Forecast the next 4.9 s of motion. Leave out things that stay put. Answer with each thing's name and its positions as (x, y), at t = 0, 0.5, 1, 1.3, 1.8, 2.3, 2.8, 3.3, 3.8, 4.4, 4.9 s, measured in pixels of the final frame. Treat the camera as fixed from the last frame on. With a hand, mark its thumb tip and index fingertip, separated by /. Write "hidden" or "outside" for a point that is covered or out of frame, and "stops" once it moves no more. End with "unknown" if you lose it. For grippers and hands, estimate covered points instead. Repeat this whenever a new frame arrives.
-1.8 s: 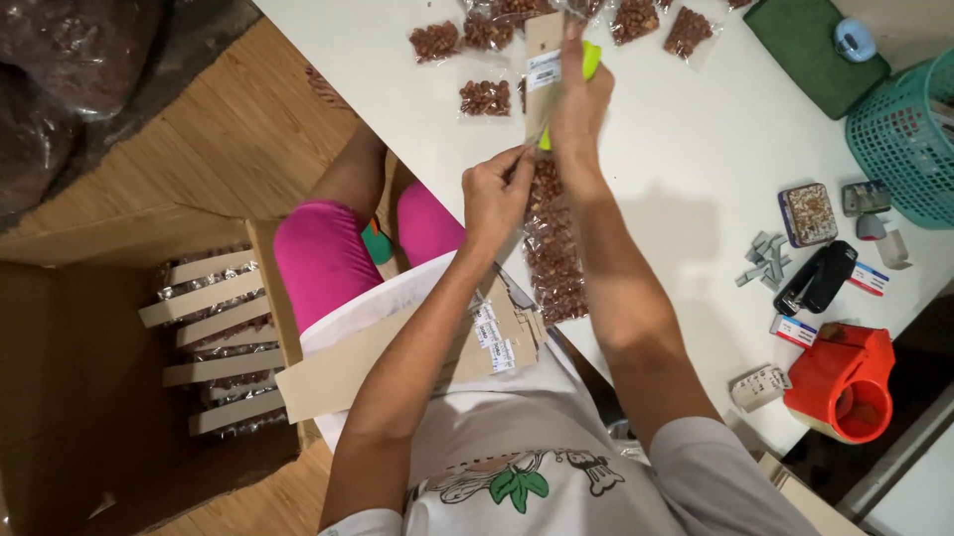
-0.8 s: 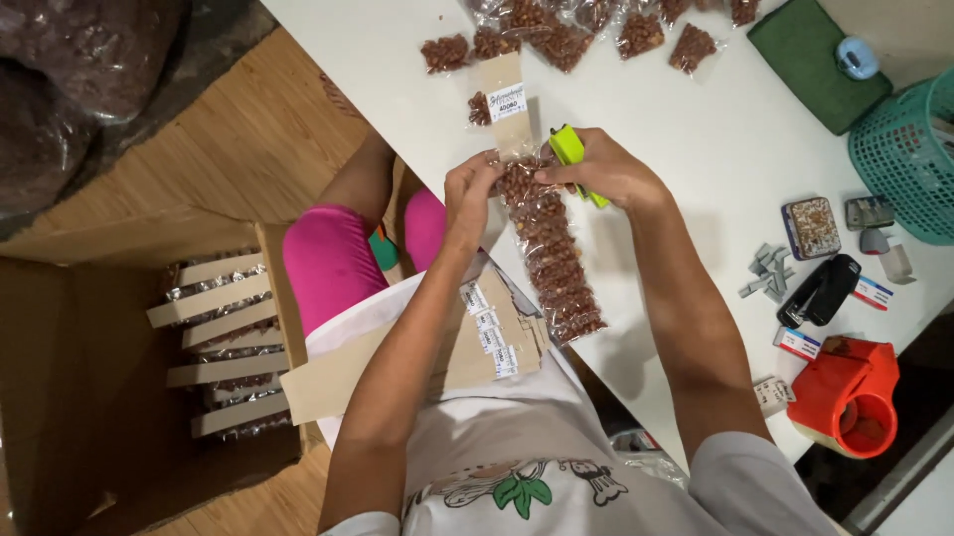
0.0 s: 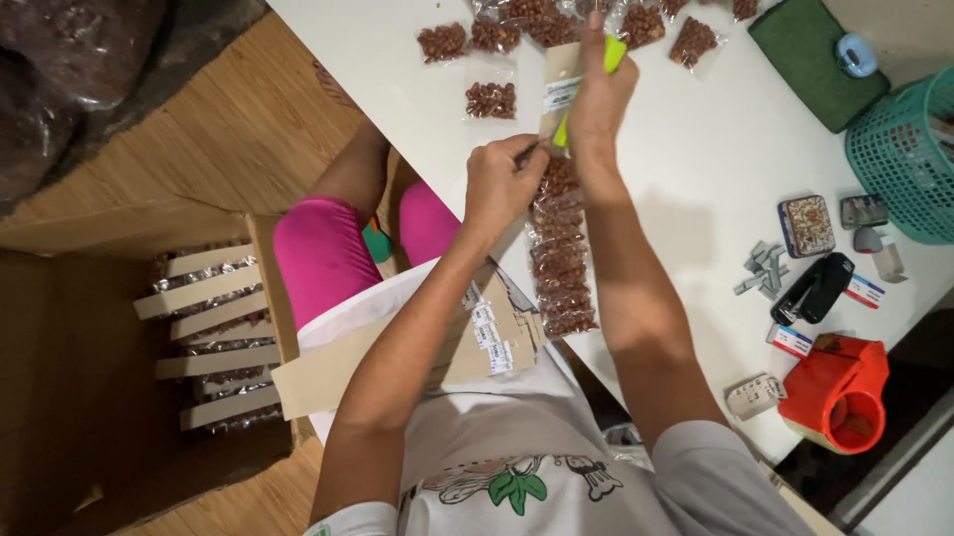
lime green stapler: (590, 86) (518, 96) (538, 149) (562, 98) (531, 87) (709, 155) (628, 181) outside (546, 13) (652, 128) (619, 188)
labelled cardboard strip: (559, 186) (491, 212) (501, 202) (506, 201) (526, 215) (291, 260) hidden hidden hidden hidden hidden
labelled cardboard strip: hidden hidden hidden hidden hidden hidden hidden hidden hidden (287, 232) (438, 106)
small packet of peanuts: (556, 176) (479, 193) hidden hidden hidden hidden hidden hidden hidden hidden hidden
small packet of peanuts: (490, 100) (485, 105) (475, 163) (485, 163) (497, 181) hidden hidden hidden hidden hidden hidden
small packet of peanuts: hidden hidden hidden hidden hidden hidden hidden hidden hidden (591, 164) (553, 243)
left hand: (543, 149)/(553, 148) (449, 163)/(457, 170) (457, 151)/(465, 140) (464, 141)/(477, 148) (497, 156)/(507, 147) (216, 254)/(226, 248) (208, 424)/(187, 400) (380, 365)/(353, 323) (367, 362)/(355, 324) (255, 327)/(253, 318) (455, 180)/(452, 173)
right hand: (593, 18)/(574, 54) (493, 117)/(528, 97) (507, 168)/(507, 155) (554, 71)/(539, 86) (524, 18)/(530, 66) (735, 117)/(715, 114) (604, 170)/(600, 157) outside (534, 33)/outside (620, 136)/(633, 131) (572, 210)/(574, 185)

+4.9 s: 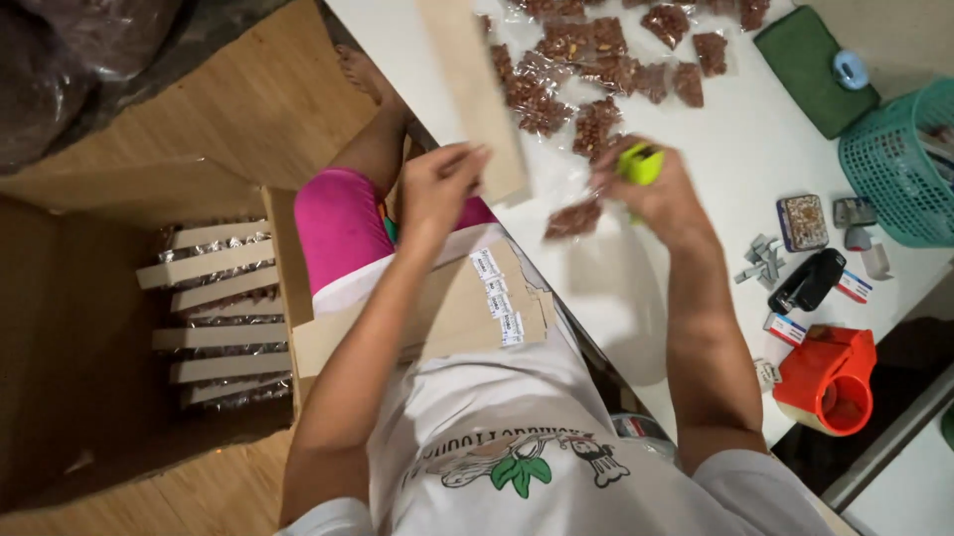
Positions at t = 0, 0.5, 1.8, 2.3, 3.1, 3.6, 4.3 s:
lime green stapler: (639, 168) (595, 165) (643, 162) (589, 180) (618, 216) (636, 194) (604, 165)
labelled cardboard strip: (474, 82) (515, 70) (483, 94) (507, 78) (444, 89) (507, 89) (554, 84)
small packet of peanuts: (574, 219) (541, 198) (511, 206) (503, 201) (491, 192) (525, 198) hidden
small packet of peanuts: hidden hidden (604, 185) (535, 193) hidden hidden hidden
small packet of peanuts: hidden hidden (604, 147) (604, 147) (593, 181) (577, 229) (557, 200)
left hand: (484, 154)/(481, 149) (527, 167)/(521, 156) (496, 176)/(492, 167) (503, 175)/(510, 162) (464, 176)/(464, 160) (505, 184)/(508, 164) (542, 165)/(545, 164)
right hand: (594, 188)/(597, 165) (545, 176)/(560, 156) (608, 178)/(630, 172) (549, 190)/(557, 160) (603, 217)/(600, 202) (593, 212)/(599, 194) (563, 158)/(578, 156)

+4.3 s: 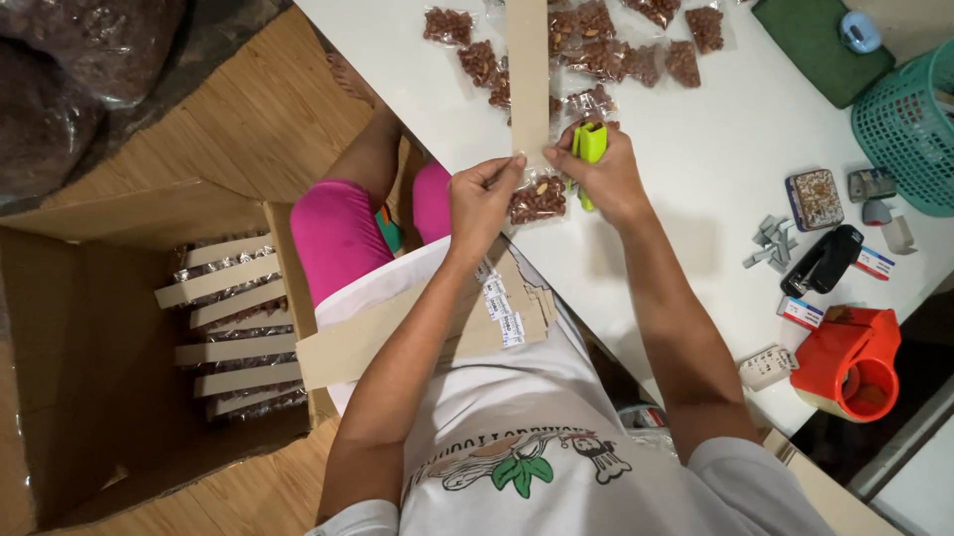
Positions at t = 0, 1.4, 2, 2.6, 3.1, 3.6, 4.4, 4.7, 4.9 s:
lime green stapler: (589, 155) (583, 165) (605, 119) (568, 115) (607, 121) (563, 136) (558, 108) (615, 92) (624, 139)
labelled cardboard strip: (528, 77) (485, 81) (528, 80) (526, 86) (471, 102) (492, 93) (528, 89) (480, 109) (483, 110)
small packet of peanuts: (538, 197) (521, 216) hidden hidden hidden hidden hidden hidden hidden
small packet of peanuts: hidden (514, 183) (523, 192) (533, 198) (505, 197) hidden hidden hidden hidden
small packet of peanuts: hidden hidden hidden hidden (568, 139) (521, 188) (540, 193) (521, 197) (521, 198)
small packet of peanuts: hidden hidden hidden hidden hidden (595, 101) (595, 101) (586, 110) (580, 146)
left hand: (522, 162)/(527, 160) (485, 169)/(490, 158) (520, 162)/(525, 161) (519, 174)/(525, 174) (483, 170)/(488, 161) (503, 163)/(509, 159) (523, 164)/(526, 157) (492, 166)/(490, 161) (489, 164)/(495, 156)
right hand: (546, 152)/(562, 148) (552, 173)/(554, 164) (609, 67)/(586, 101) (553, 80)/(557, 93) (562, 135)/(568, 118) (527, 147)/(533, 135) (550, 60)/(530, 96) (584, 113)/(604, 105) (582, 152)/(595, 139)

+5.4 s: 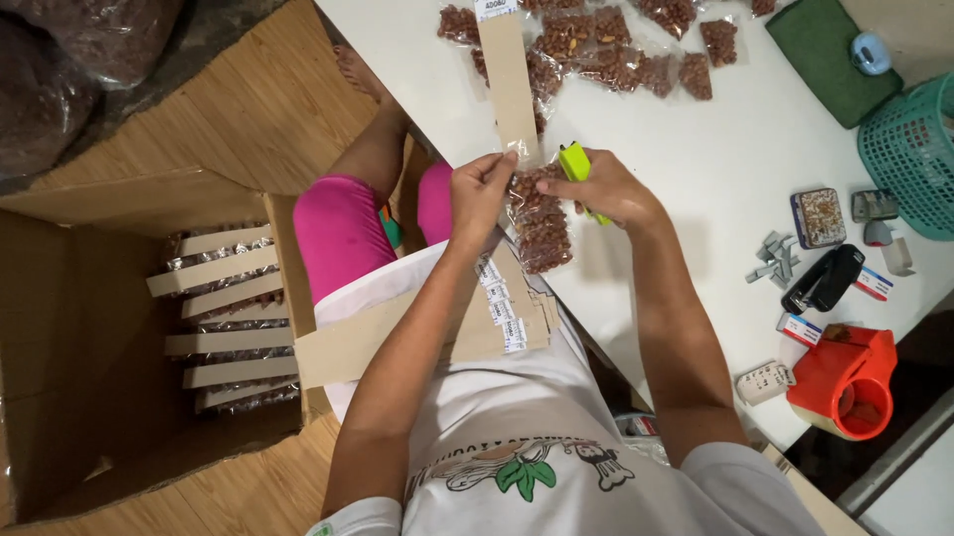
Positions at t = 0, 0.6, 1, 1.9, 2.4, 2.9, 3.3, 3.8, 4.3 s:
lime green stapler: (580, 174) (595, 108) (654, 75) (598, 112) (599, 84) (688, 64) (689, 63) (657, 109) (606, 116)
labelled cardboard strip: (513, 107) (566, 108) (522, 106) (533, 100) (561, 104) (525, 137) (523, 138) (527, 139) (543, 130)
small packet of peanuts: (537, 188) (557, 194) (539, 189) hidden hidden hidden hidden hidden hidden
small packet of peanuts: (695, 76) (695, 76) (688, 68) (551, 176) (568, 177) (551, 185) (542, 181) (545, 187) hidden
small packet of peanuts: hidden hidden hidden (677, 67) (677, 67) (660, 72) (658, 65) (585, 152) (553, 179)
left hand: (514, 156)/(520, 158) (547, 164)/(553, 164) (523, 152)/(518, 151) (532, 145)/(536, 142) (546, 155)/(555, 146) (520, 158)/(524, 165) (514, 146)/(508, 140) (516, 150)/(516, 142) (536, 136)/(539, 135)
right hand: (537, 184)/(558, 180) (600, 53)/(577, 84) (636, 79)/(679, 53) (575, 98)/(583, 95) (602, 35)/(575, 50) (660, 57)/(703, 74) (656, 64)/(690, 62) (614, 120)/(620, 106) (586, 93)/(584, 104)

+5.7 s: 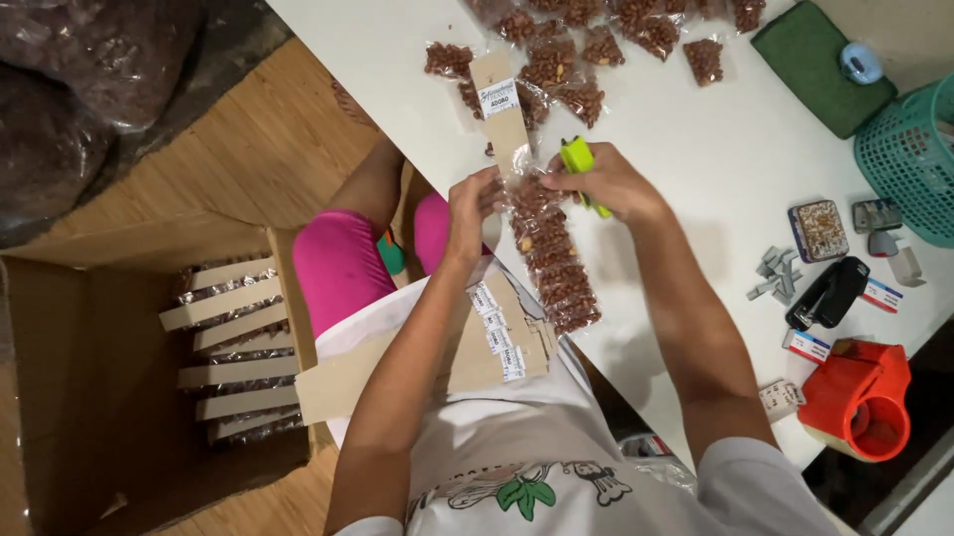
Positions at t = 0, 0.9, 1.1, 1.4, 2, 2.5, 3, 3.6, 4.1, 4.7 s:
lime green stapler: (581, 168) (575, 105) (575, 95) (613, 85) (570, 137) (584, 104) (534, 119) (608, 117) (664, 187) (653, 179)
labelled cardboard strip: (522, 182) (546, 178) (526, 197) (519, 206) (526, 202) (540, 205) (536, 219) (512, 236) (522, 234) (535, 228)
small packet of peanuts: hidden hidden hidden (566, 107) (522, 190) (539, 195) (534, 205) (504, 221) (510, 219) (529, 210)
small packet of peanuts: hidden hidden hidden hidden hidden hidden hidden (549, 104) (607, 188) (594, 220)
left hand: (494, 171)/(507, 166) (531, 167)/(534, 156) (508, 173)/(516, 186) (492, 174)/(500, 180) (496, 163)/(506, 164) (515, 167)/(525, 164) (501, 182)/(510, 180) (466, 198)/(470, 196) (476, 193)/(480, 193) (500, 176)/(500, 161)
right hand: (545, 181)/(554, 171) (569, 54)/(554, 80) (556, 66)/(567, 71) (605, 95)/(618, 92) (534, 152)/(539, 126) (584, 49)/(556, 86) (518, 69)/(516, 101) (573, 110)/(587, 106) (643, 201)/(652, 185) (601, 196)/(614, 186)

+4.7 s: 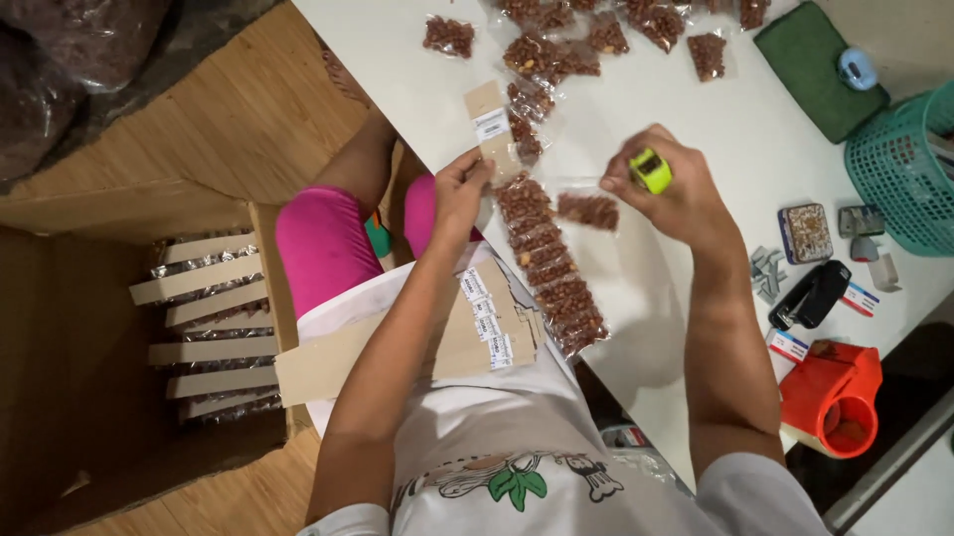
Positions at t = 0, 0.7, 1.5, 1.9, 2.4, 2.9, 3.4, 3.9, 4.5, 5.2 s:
lime green stapler: (650, 171) (573, 114) (693, 124) (692, 212) (589, 95) outside (569, 61) (468, 104) (519, 183) (599, 149)
labelled cardboard strip: (526, 216) (536, 214) (531, 217) (83, 321) hidden hidden hidden hidden hidden hidden
labelled cardboard strip: hidden hidden hidden hidden hidden hidden (399, 291) (376, 274) (423, 106) (514, 94)
small packet of peanuts: (587, 210) (528, 179) (543, 224) hidden hidden hidden hidden hidden hidden hidden
small packet of peanuts: (525, 141) (525, 141) (525, 141) (525, 141) (525, 141) (525, 141) (525, 141) (525, 141) (477, 226) (512, 211)
left hand: (494, 160)/(494, 145) (503, 146)/(506, 175) (502, 185)/(516, 181) outside/(30, 355) (353, 344)/(328, 313) (376, 357)/(358, 321) (334, 335)/(343, 323) (305, 326)/(318, 314) (417, 124)/(422, 116) (505, 188)/(506, 177)
right hand: (596, 186)/(610, 177) (542, 110)/(549, 108) (641, 86)/(638, 106) (703, 164)/(691, 179) (582, 111)/(565, 85) outside (579, 84)/(550, 37) (470, 112)/(475, 77) (471, 192)/(490, 180) (589, 106)/(572, 125)

